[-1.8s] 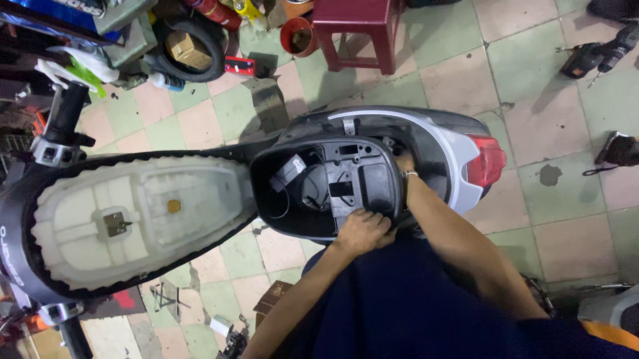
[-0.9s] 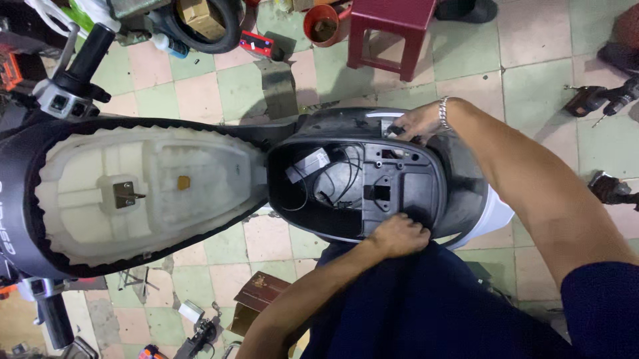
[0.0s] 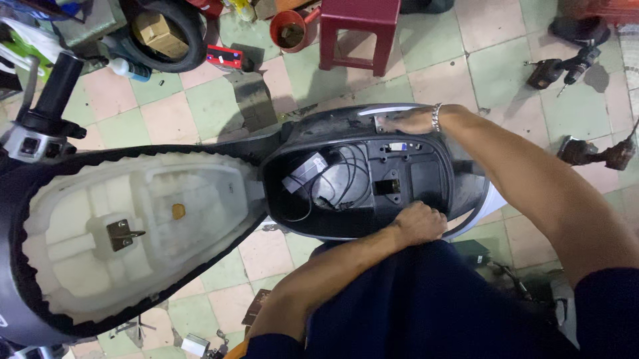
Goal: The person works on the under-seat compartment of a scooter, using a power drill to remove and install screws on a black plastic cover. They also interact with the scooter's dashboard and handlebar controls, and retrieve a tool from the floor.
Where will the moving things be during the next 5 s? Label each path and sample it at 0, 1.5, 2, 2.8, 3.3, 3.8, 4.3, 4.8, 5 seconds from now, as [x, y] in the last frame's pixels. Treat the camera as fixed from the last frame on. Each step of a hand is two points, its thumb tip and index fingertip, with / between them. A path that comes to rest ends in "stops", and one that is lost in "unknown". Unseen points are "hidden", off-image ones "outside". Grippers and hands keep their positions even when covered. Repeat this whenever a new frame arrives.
white circuit breaker with blue switch: [397, 147] [407, 137] [405, 126] [448, 129] [467, 149] [408, 143] [402, 143] [401, 152] [403, 154]
left hand: [437, 230]/[431, 223] [418, 120]/[409, 119] [427, 119]/[424, 123] [408, 139]/[406, 138] [400, 139]/[400, 139] [416, 123]/[395, 122] [421, 131]/[401, 130] [422, 140]/[410, 138] [406, 134]/[397, 135]
right hand: [380, 121]/[386, 130] [434, 136]/[423, 136] [445, 134]/[438, 145] [462, 116]/[463, 116] [468, 155]/[473, 160] [446, 141]/[431, 142] [439, 139]/[425, 138] [435, 132]/[423, 136] [436, 133]/[424, 139]

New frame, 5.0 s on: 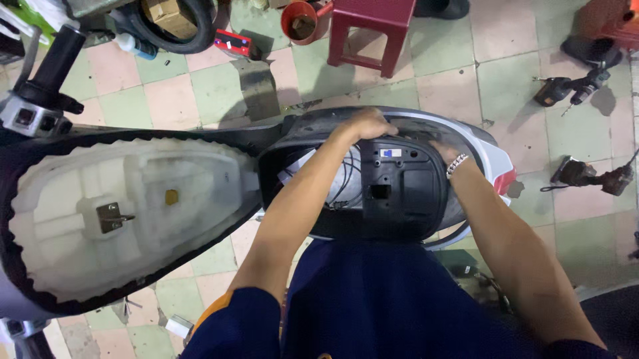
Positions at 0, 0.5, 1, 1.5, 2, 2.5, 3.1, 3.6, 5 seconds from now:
black plastic storage tub: [351, 190] [353, 181] [350, 176] [274, 119] stops
gray and red cordless drill: hidden hidden hidden hidden hidden hidden [144, 165] [128, 204] [208, 240]
left hand: [395, 134]/[386, 134] [379, 189]/[360, 155] [380, 187]/[361, 153] [303, 226]/[292, 213] [226, 279]/[228, 273] [199, 227]/[202, 223] [184, 161]/[172, 156] [171, 216]/[160, 202] [195, 159]/[197, 150]
right hand: [424, 135]/[413, 140] [419, 135]/[408, 133] [448, 148]/[428, 147] [392, 186]/[400, 165] [260, 285]/[258, 269] [230, 212]/[234, 205] [194, 207]/[196, 197] [184, 198]/[183, 189] [221, 231]/[227, 225]

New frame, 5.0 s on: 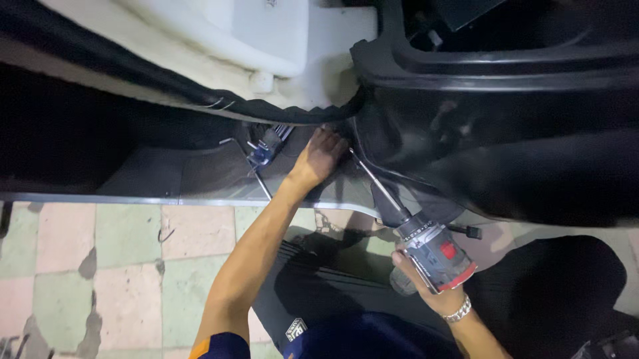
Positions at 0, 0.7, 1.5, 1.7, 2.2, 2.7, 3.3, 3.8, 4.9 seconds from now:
black plastic storage tub: [509, 70] [509, 70] [509, 70] [509, 70] [494, 119] [473, 108] [588, 17] outside [489, 125]
gray and red cordless drill: [434, 255] [435, 258] [457, 81] [438, 79] [444, 91] stops
left hand: [337, 153]/[342, 142] [350, 144]/[348, 139] [356, 203]/[357, 216] [393, 190]/[396, 201] [506, 146]/[485, 169] [619, 181]/[606, 163] outside outside outside
right hand: [395, 259]/[402, 249] [401, 267]/[407, 251] [434, 135]/[463, 117] [417, 132]/[440, 118] outside outside/[636, 123] [527, 128]/[541, 113] [493, 92]/[492, 108] [556, 94]/[532, 104]

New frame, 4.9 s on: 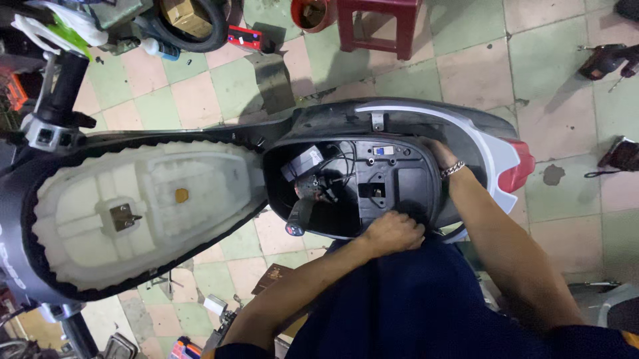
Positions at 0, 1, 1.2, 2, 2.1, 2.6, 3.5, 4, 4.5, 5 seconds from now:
black plastic storage tub: [351, 187] [350, 183] [350, 179] [352, 190] [352, 191] [350, 191] [338, 186] stops
left hand: [422, 242]/[412, 232] [398, 195]/[401, 188] [402, 195]/[412, 178] [383, 139]/[385, 140] [382, 139]/[384, 140] [380, 133]/[380, 134] [371, 169]/[374, 157] [378, 167]/[379, 159] stops
right hand: [417, 137]/[406, 140] [411, 140]/[398, 142] [412, 139]/[399, 140] [421, 148]/[414, 154] [422, 149]/[423, 154] [384, 118]/[395, 128] [379, 110]/[385, 116] [379, 117]/[385, 117] [375, 117]/[389, 118] [371, 117]/[384, 114]

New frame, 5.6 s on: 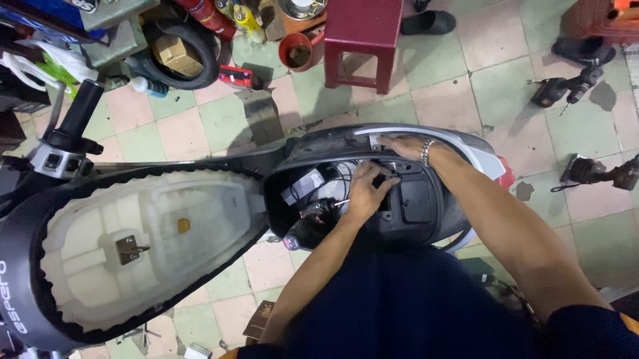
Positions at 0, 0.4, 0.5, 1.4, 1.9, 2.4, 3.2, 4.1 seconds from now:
left hand: [396, 182]/[389, 175] [399, 178]/[391, 173] [397, 180]/[392, 175] [398, 181]/[393, 174] [397, 181]/[398, 173] [401, 184]/[393, 176] [374, 178]/[372, 170] [378, 177]/[374, 173]
right hand: [379, 141]/[383, 136] [383, 136]/[387, 139] [385, 132]/[386, 132] [380, 128]/[386, 152] [382, 126]/[384, 157] [382, 127]/[387, 154] stops

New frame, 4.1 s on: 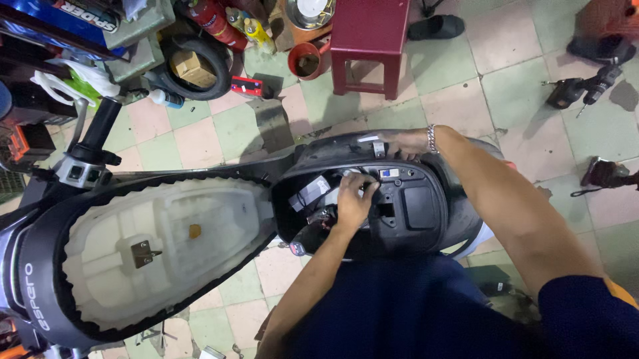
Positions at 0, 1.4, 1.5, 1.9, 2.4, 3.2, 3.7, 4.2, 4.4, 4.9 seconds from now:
gray and red cordless drill: [316, 224] [316, 224] [316, 224] [312, 226] [297, 216] [302, 236] [310, 238] [310, 241] [320, 237] [350, 223]
left hand: [377, 185]/[373, 181] [380, 191]/[377, 183] [379, 192]/[380, 184] [327, 213]/[303, 198] [311, 240]/[287, 233] [320, 248]/[316, 235] [324, 251]/[318, 234] [323, 255]/[316, 238] [325, 255]/[311, 226] [345, 244]/[329, 232]
right hand: [382, 136]/[388, 161] [381, 142]/[388, 162] [380, 143]/[387, 161] [383, 142]/[387, 160] [383, 143]/[391, 164] [379, 145]/[386, 166] [377, 143]/[379, 161] [376, 145]/[387, 160] [378, 145]/[383, 157] [381, 150]/[385, 160]

